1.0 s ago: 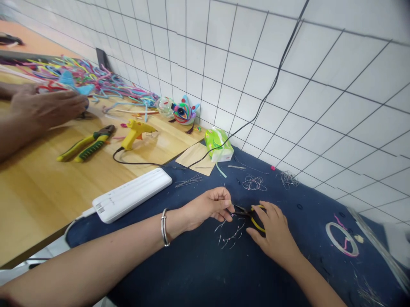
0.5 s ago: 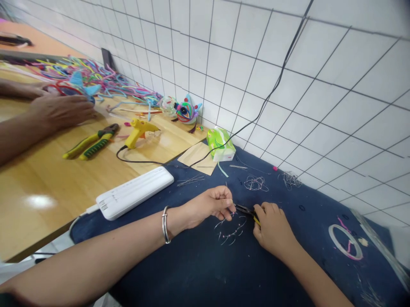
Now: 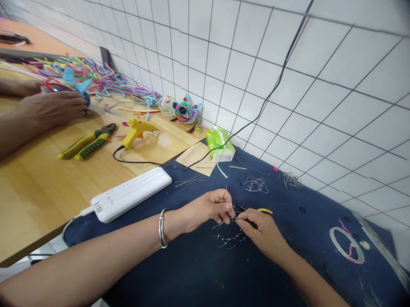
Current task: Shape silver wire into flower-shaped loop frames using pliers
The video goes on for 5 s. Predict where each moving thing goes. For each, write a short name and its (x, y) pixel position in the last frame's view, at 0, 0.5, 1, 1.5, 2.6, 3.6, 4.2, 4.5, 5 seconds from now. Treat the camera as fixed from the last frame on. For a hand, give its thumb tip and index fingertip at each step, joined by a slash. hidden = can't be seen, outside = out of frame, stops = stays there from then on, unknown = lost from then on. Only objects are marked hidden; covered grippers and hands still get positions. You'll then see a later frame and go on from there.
yellow-handled needle-nose pliers: (252, 211) (252, 211) (252, 211) (252, 211) (253, 217) (252, 231) stops
silver wire flower frame: (229, 231) (226, 238) (229, 238) (229, 240) (231, 235) (228, 235) stops
left hand: (233, 206)/(231, 207) (234, 208)/(232, 209) (234, 208)/(232, 210) (234, 208)/(233, 210) (234, 207)/(231, 208) (234, 207)/(231, 208) (235, 209)/(232, 211) (235, 210)/(233, 212) (237, 212)/(235, 217)
right hand: (240, 221)/(238, 227) (241, 226)/(240, 235) (244, 226)/(241, 232) (242, 227)/(240, 234) (259, 228)/(258, 210) (254, 240)/(255, 225) (253, 240)/(254, 227) (250, 241)/(252, 227) (250, 242)/(252, 232)

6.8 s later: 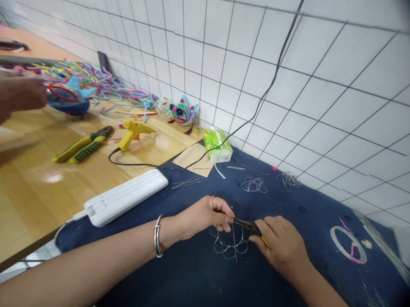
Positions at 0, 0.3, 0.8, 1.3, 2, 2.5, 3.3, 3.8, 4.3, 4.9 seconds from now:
silver wire flower frame: (229, 239) (230, 239) (226, 240) (224, 241) (222, 243) (221, 246) (229, 244) (231, 246) (228, 247) (231, 249)
left hand: (234, 220)/(234, 219) (233, 220)/(233, 218) (232, 220)/(232, 217) (231, 221)/(232, 217) (232, 225)/(232, 221) (232, 226)/(233, 223) (233, 229)/(238, 224) (230, 228)/(240, 235) (228, 224)/(236, 233) (231, 225)/(237, 232)
right hand: (255, 236)/(257, 224) (257, 235)/(258, 224) (250, 255)/(238, 244) (237, 267)/(222, 258) (232, 264)/(224, 258) (233, 250)/(226, 244) (246, 225)/(241, 225) (247, 218)/(244, 223) (247, 216)/(244, 223) (248, 216)/(243, 218)

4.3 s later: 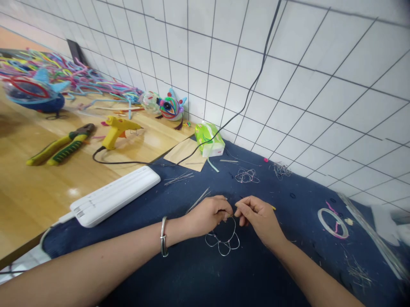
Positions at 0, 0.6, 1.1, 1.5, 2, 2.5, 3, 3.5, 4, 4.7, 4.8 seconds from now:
yellow-handled needle-nose pliers: (271, 207) (271, 207) (258, 210) (254, 212) (256, 213) (247, 220) stops
silver wire flower frame: (223, 234) (226, 235) (225, 230) (224, 225) (222, 222) (223, 225) (222, 226) (222, 227) (224, 226) stops
left hand: (223, 213)/(231, 221) (226, 214)/(232, 220) (222, 210)/(228, 216) (219, 206)/(225, 212) (217, 205)/(222, 211) (222, 208)/(224, 212) (222, 208)/(224, 213) (221, 210)/(224, 214) (223, 208)/(228, 212) stops
right hand: (240, 204)/(238, 210) (241, 204)/(237, 206) (260, 221)/(257, 204) (252, 225)/(254, 209) (255, 222)/(255, 209) (248, 228)/(248, 214) (248, 228)/(248, 215) (248, 227)/(248, 215) (248, 226)/(246, 216) (250, 222)/(245, 227) (250, 221)/(245, 227)

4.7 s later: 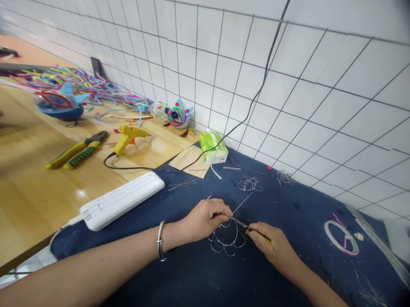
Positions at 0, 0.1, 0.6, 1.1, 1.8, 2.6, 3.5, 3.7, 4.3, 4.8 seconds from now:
yellow-handled needle-nose pliers: (249, 229) (249, 229) (252, 230) (255, 228) (257, 227) (258, 227) (254, 227) (255, 227) (255, 227) (256, 220)
left hand: (226, 216)/(232, 220) (227, 216)/(232, 220) (226, 216)/(233, 220) (227, 215)/(231, 219) (230, 218)/(233, 222) (233, 227)/(240, 227) (229, 219)/(231, 225) (228, 218)/(231, 224) (225, 216)/(229, 223) (226, 216)/(228, 223)
right hand: (251, 233)/(247, 237) (251, 232)/(247, 237) (251, 237)/(251, 226) (256, 238)/(255, 223) (255, 235)/(255, 223) (254, 238)/(253, 222) (252, 237)/(251, 224) (253, 237)/(252, 225) (253, 237)/(256, 223) (255, 233)/(256, 214)

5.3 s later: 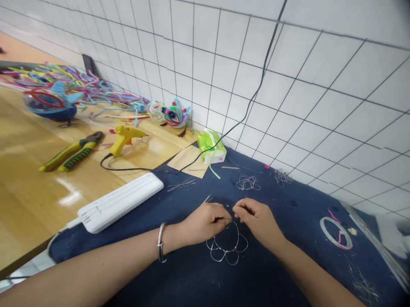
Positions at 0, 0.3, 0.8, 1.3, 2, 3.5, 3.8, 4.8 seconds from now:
yellow-handled needle-nose pliers: hidden hidden hidden (272, 216) (272, 216) (272, 216) (272, 216) (255, 228)
left hand: (225, 220)/(230, 228) (230, 220)/(234, 225) (231, 221)/(231, 229) (233, 223)/(234, 227) (234, 223)/(232, 227) (234, 221)/(231, 226) (231, 218)/(231, 222) (226, 213)/(227, 219)
right hand: (238, 209)/(235, 213) (239, 205)/(236, 210) (240, 206)/(238, 212) (240, 205)/(238, 211) (239, 207)/(237, 211) (239, 206)/(237, 212) (241, 208)/(237, 206) (254, 236)/(256, 228)

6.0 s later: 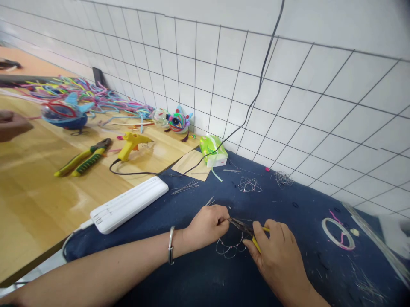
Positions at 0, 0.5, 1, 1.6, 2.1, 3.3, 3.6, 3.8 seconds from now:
left hand: (223, 221)/(225, 226) (226, 221)/(224, 226) (236, 219)/(239, 218) (237, 218)/(234, 218) (236, 216)/(234, 218) (232, 224)/(232, 225) (234, 223)/(235, 228) (236, 222)/(235, 228)

